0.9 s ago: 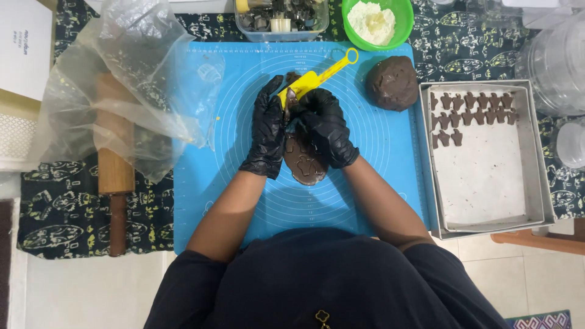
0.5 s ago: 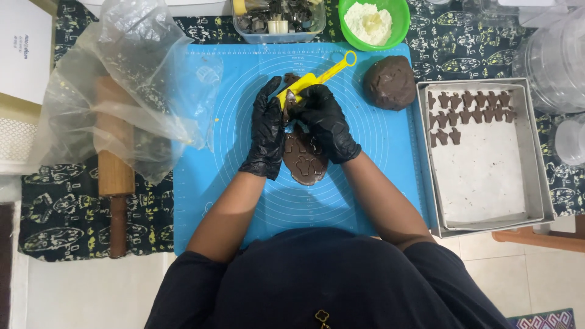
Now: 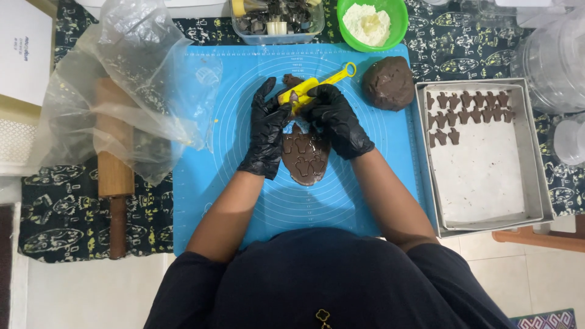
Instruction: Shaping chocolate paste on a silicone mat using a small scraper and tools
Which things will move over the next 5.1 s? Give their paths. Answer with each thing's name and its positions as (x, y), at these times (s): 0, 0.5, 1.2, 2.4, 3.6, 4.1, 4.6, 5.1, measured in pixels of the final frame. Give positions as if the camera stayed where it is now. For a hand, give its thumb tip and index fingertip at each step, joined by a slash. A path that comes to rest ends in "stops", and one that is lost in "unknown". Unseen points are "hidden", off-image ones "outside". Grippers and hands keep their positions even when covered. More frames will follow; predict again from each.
yellow plastic scraper: (311, 86) (305, 83) (305, 83) (304, 83) (315, 90) (319, 87) (308, 115) (316, 112)
small chocolate dough cutout: (293, 98) hidden hidden (461, 132) (463, 136) stops
left hand: (280, 97)/(290, 84) (282, 102)/(264, 78) (279, 100)/(262, 78) (275, 100)/(259, 78) (262, 104)/(255, 78) (259, 103)/(257, 78) (297, 105)/(274, 74) (281, 96)/(275, 83)
right hand: (316, 127)/(317, 98) (467, 118)/(462, 113) (462, 125)/(469, 117) (474, 129)/(473, 126) (327, 101)/(338, 99) (330, 109)/(330, 92) (311, 137)/(311, 128) (329, 133)/(329, 121)

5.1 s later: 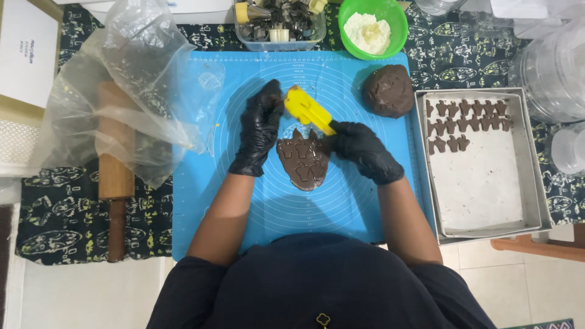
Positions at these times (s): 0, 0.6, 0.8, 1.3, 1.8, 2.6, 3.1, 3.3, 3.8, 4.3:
yellow plastic scraper: (318, 116) (355, 125) (350, 125) (341, 130) (343, 139) (349, 150) (351, 139) (343, 136) (336, 129) (348, 120)
chocolate dough piece with stamped shape: hidden hidden hidden hidden (323, 146) (324, 148) (330, 134) (322, 129) (316, 118) (332, 114)
left hand: (284, 100)/(278, 87) (309, 116)/(305, 87) (319, 127)/(310, 85) (318, 126)/(310, 88) (316, 125)/(311, 92) (313, 122)/(311, 94) (287, 107)/(298, 99) (288, 107)/(293, 100) (290, 111)/(287, 96) (304, 121)/(301, 99)
right hand: (331, 137)/(330, 125) (362, 143)/(365, 134) (359, 146)/(362, 135) (354, 151)/(351, 138) (358, 158)/(351, 147) (358, 157)/(354, 151) (365, 157)/(358, 152) (357, 154)/(353, 147) (345, 155)/(348, 137) (357, 133)/(358, 116)

